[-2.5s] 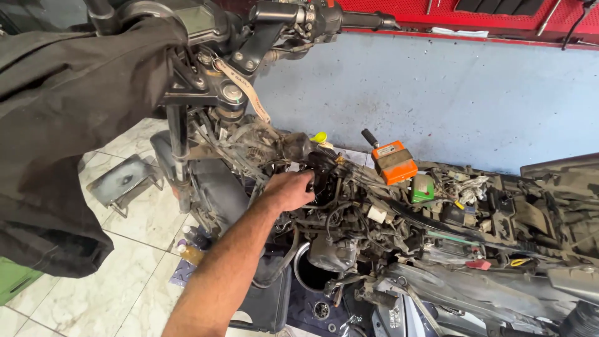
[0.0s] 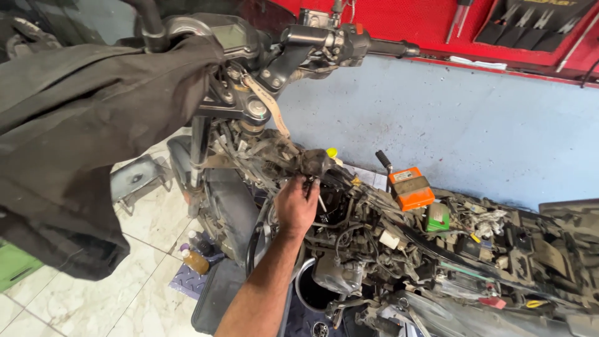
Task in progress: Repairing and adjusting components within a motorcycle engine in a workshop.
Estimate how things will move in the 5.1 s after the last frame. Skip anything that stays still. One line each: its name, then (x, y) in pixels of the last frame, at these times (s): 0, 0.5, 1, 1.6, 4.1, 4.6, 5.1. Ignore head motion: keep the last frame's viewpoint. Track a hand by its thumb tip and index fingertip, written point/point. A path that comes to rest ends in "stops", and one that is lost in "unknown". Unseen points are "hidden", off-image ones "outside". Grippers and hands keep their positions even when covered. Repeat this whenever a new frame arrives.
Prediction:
long slim metal wrench: (319, 198) (306, 176) (310, 294) outside hidden hidden hidden
left hand: (317, 182)/(308, 179) (294, 151)/(289, 153) (310, 313)/(313, 302) outside outside unknown

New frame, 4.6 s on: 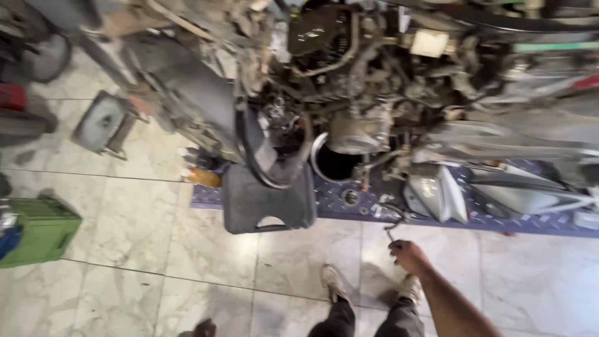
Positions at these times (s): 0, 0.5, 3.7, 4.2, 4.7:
silver ring spanner: (392, 240) (341, 199) hidden hidden hidden
right hand: (393, 249)/(388, 247) (369, 255)/(368, 248) (313, 124)/(320, 116) (328, 154)/(337, 154) (353, 210)/(361, 206)

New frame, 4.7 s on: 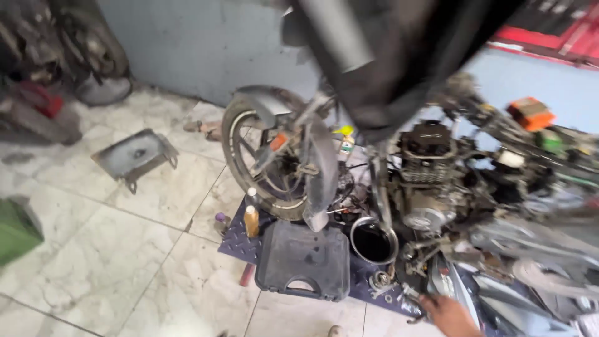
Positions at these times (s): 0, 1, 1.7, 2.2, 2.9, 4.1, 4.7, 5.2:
long slim metal wrench: hidden hidden (340, 151) (331, 168) (344, 168) (331, 173) (333, 173) (335, 170)
chrome socket ratchet: (415, 296) hidden (389, 131) (375, 140) (381, 134) (387, 133) (392, 136) (375, 142)
right hand: (421, 297)/(423, 297) (393, 156)/(387, 155) (391, 136)/(385, 134) (380, 144)/(381, 139) (376, 139)/(371, 138) (388, 135)/(384, 131) (392, 142)/(381, 138) (376, 137)/(369, 135)

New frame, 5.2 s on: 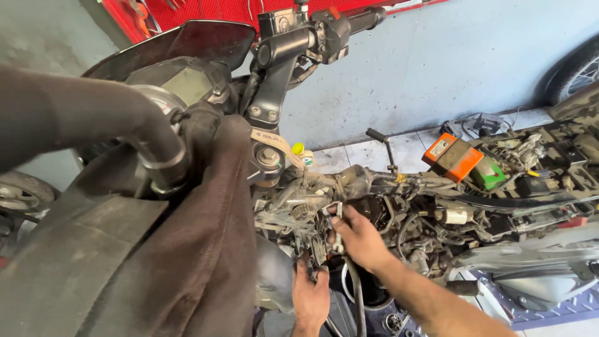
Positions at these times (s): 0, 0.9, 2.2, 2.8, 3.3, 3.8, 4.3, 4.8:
chrome socket ratchet: (338, 225) (325, 218) (322, 213) (322, 217) (321, 220) (328, 218) (323, 221) (327, 213)
right hand: (337, 221)/(328, 215) (326, 228)/(315, 223) (323, 224)/(316, 219) (322, 224)/(316, 220) (322, 230)/(323, 221) (331, 220)/(330, 215) (322, 230)/(322, 221) (330, 224)/(327, 223)

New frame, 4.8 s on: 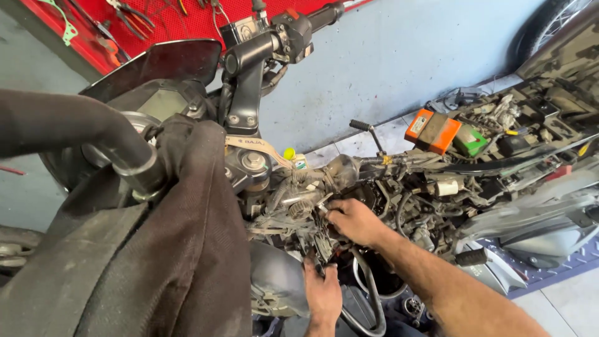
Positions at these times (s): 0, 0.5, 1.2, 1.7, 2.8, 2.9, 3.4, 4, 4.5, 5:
chrome socket ratchet: (324, 209) (326, 214) (333, 214) (323, 216) (320, 219) (319, 218) (433, 268) hidden hidden (420, 224)
left hand: (330, 266)/(311, 253) (332, 268)/(314, 251) (331, 268)/(317, 252) (329, 267)/(312, 251) (329, 268)/(313, 253) (327, 268)/(313, 254) (339, 281)/(321, 262) (412, 230)/(394, 221) (413, 234)/(394, 224) (417, 231)/(393, 214)
right hand: (328, 218)/(326, 218) (330, 223)/(328, 217) (339, 218)/(328, 214) (326, 224)/(325, 213) (323, 230)/(319, 221) (322, 230)/(319, 222) (433, 279)/(429, 279) (412, 230)/(412, 225) (406, 223)/(412, 235) (413, 216)/(418, 221)

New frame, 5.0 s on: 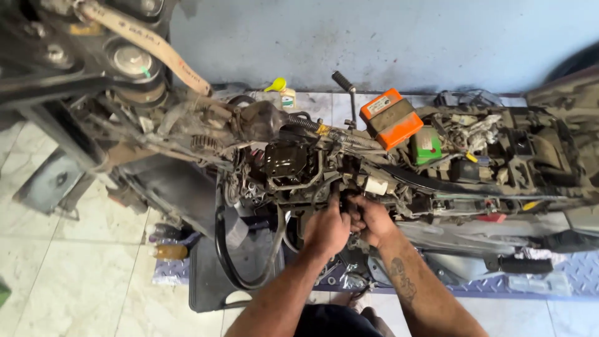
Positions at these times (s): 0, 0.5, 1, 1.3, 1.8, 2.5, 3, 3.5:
chrome socket ratchet: (356, 208) (362, 208) (358, 197) (352, 199) (349, 199) (356, 201) (351, 197) (349, 197)
left hand: (345, 215)/(334, 187) (350, 224)/(343, 192) (343, 230)/(337, 198) (341, 231)/(339, 202) (335, 228)/(336, 207) (332, 228)/(339, 206) (339, 229)/(339, 199) (340, 231)/(340, 199)

